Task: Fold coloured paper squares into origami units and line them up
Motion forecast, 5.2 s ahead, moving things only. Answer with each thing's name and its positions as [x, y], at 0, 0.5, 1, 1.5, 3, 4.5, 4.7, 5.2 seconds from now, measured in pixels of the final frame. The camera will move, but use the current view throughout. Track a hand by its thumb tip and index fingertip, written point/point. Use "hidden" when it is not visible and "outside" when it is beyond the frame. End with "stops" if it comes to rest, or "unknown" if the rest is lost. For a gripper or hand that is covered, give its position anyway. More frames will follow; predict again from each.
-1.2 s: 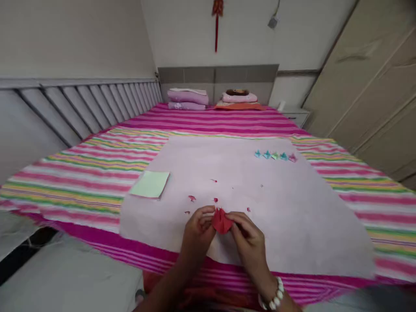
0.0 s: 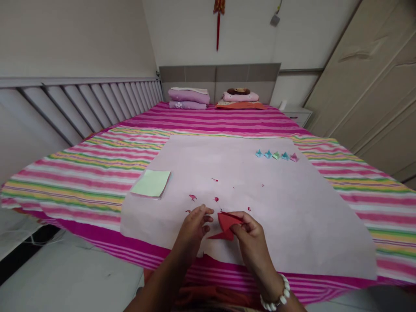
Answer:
red origami paper: [227, 225] [224, 223] [223, 230] [224, 232] [223, 220] [226, 232] [232, 234] [224, 227]
left hand: [206, 205]/[210, 213] [223, 229]/[216, 218] [219, 229]/[223, 217] [217, 218]/[213, 221] [212, 213]/[213, 218] [221, 221]/[219, 228] [225, 230]/[219, 238] [220, 223]/[217, 232]
right hand: [229, 222]/[227, 216] [231, 222]/[228, 216] [230, 224]/[222, 223] [229, 226]/[224, 228] [224, 225]/[223, 232] [224, 220]/[226, 227] [228, 217]/[233, 230] [227, 217]/[224, 213]

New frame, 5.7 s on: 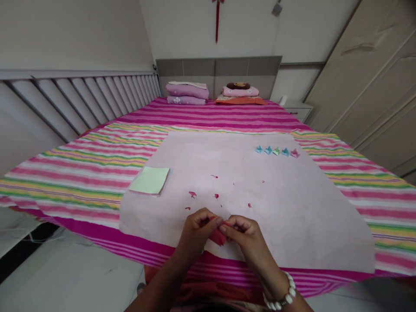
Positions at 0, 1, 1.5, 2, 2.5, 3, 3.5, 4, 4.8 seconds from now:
red origami paper: [218, 233] [219, 226] [218, 229] [218, 225] [218, 221] [220, 221] [220, 217] [223, 221] [221, 221]
left hand: [221, 217]/[217, 226] [217, 223]/[208, 221] [218, 225]/[216, 228] [212, 228]/[216, 227] [221, 232]/[214, 232] [223, 222]/[221, 229] [216, 212]/[220, 218] [219, 224]/[220, 225] [218, 221]/[221, 217]
right hand: [220, 224]/[224, 232] [226, 221]/[226, 217] [222, 226]/[222, 224] [227, 227]/[228, 224] [223, 226]/[225, 223] [221, 222]/[224, 204] [228, 214]/[229, 197] [229, 221]/[221, 208] [224, 218]/[224, 220]

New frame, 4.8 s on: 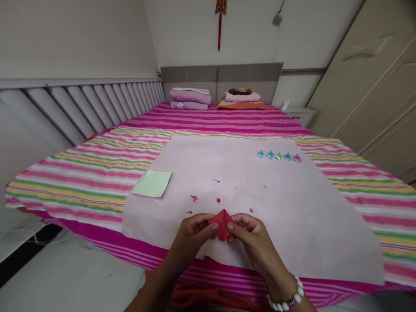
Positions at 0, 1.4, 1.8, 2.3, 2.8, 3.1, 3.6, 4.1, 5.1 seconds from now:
left hand: [220, 226]/[223, 221] [212, 227]/[216, 220] [218, 222]/[215, 226] [222, 221]/[216, 232] [220, 227]/[218, 226] [216, 227]/[217, 227] [221, 230]/[223, 230] [222, 228]/[221, 223] [217, 216]/[216, 231]
right hand: [226, 223]/[226, 225] [227, 227]/[229, 223] [222, 228]/[221, 226] [219, 228]/[222, 231] [221, 227]/[223, 228] [225, 231]/[226, 227] [223, 231]/[228, 231] [223, 229]/[224, 223] [223, 225]/[224, 229]

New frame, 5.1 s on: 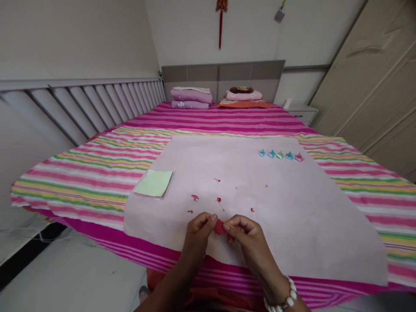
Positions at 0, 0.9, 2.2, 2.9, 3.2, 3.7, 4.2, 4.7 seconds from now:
red origami paper: [220, 226] [223, 219] [224, 228] [227, 224] [227, 222] [227, 224] [225, 220] [227, 225]
left hand: [217, 215]/[217, 231] [215, 209]/[222, 215] [221, 225]/[222, 216] [229, 229]/[227, 219] [226, 228]/[229, 214] [222, 226]/[227, 211] [223, 216]/[222, 207] [224, 218]/[225, 222]
right hand: [223, 224]/[225, 229] [230, 218]/[234, 226] [228, 224]/[228, 227] [224, 228]/[224, 217] [229, 222]/[223, 220] [233, 223]/[226, 220] [235, 226]/[224, 223] [232, 219]/[234, 209]

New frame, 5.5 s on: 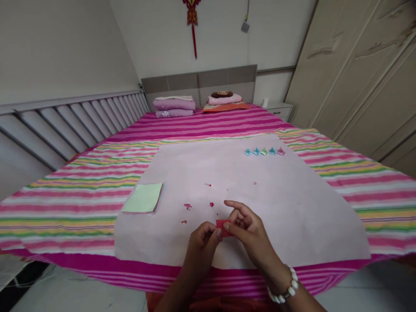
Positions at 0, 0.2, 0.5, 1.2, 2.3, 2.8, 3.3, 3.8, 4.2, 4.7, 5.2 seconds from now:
red origami paper: [224, 228] [224, 229] [220, 227] [217, 229] [218, 233] [216, 232] [217, 235] [215, 227] [218, 234] [221, 231] [218, 230]
left hand: [221, 228]/[220, 239] [225, 230]/[221, 241] [217, 222]/[219, 236] [218, 231]/[212, 227] [217, 230]/[218, 235] [219, 236]/[213, 234] [217, 237]/[214, 221] [220, 232]/[214, 222] [215, 238]/[217, 217] [211, 225]/[217, 231] [215, 227]/[213, 233]
right hand: [224, 221]/[225, 204] [224, 223]/[224, 198] [224, 221]/[223, 213] [220, 231]/[223, 224] [223, 234]/[224, 231] [221, 233]/[217, 230] [218, 237]/[218, 222] [218, 229]/[219, 210] [222, 237]/[216, 222] [219, 233]/[220, 237] [217, 232]/[218, 228]

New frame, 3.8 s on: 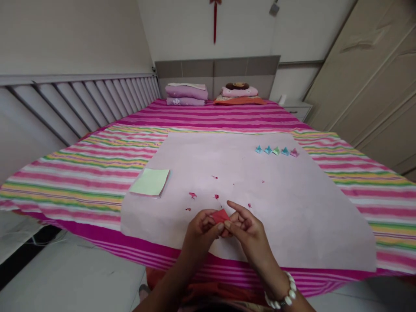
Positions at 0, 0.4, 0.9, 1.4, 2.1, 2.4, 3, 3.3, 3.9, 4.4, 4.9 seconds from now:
red origami paper: [220, 218] [224, 224] [227, 222] [223, 221] [223, 227] [227, 225] [228, 225] [227, 226] [221, 227] [220, 219] [226, 205]
left hand: [225, 223]/[219, 213] [221, 228]/[224, 208] [217, 215]/[222, 222] [221, 217]/[218, 222] [219, 219]/[221, 224] [223, 221]/[218, 222] [221, 225]/[217, 222] [222, 224]/[218, 217] [224, 221]/[220, 230] [218, 210]/[217, 223] [219, 203]/[220, 198]
right hand: [225, 219]/[226, 201] [228, 228]/[223, 213] [225, 223]/[226, 228] [223, 222]/[223, 219] [227, 226]/[227, 222] [227, 226]/[225, 215] [222, 228]/[224, 227] [223, 226]/[225, 229] [224, 222]/[227, 225] [226, 214]/[224, 211] [232, 202]/[231, 205]

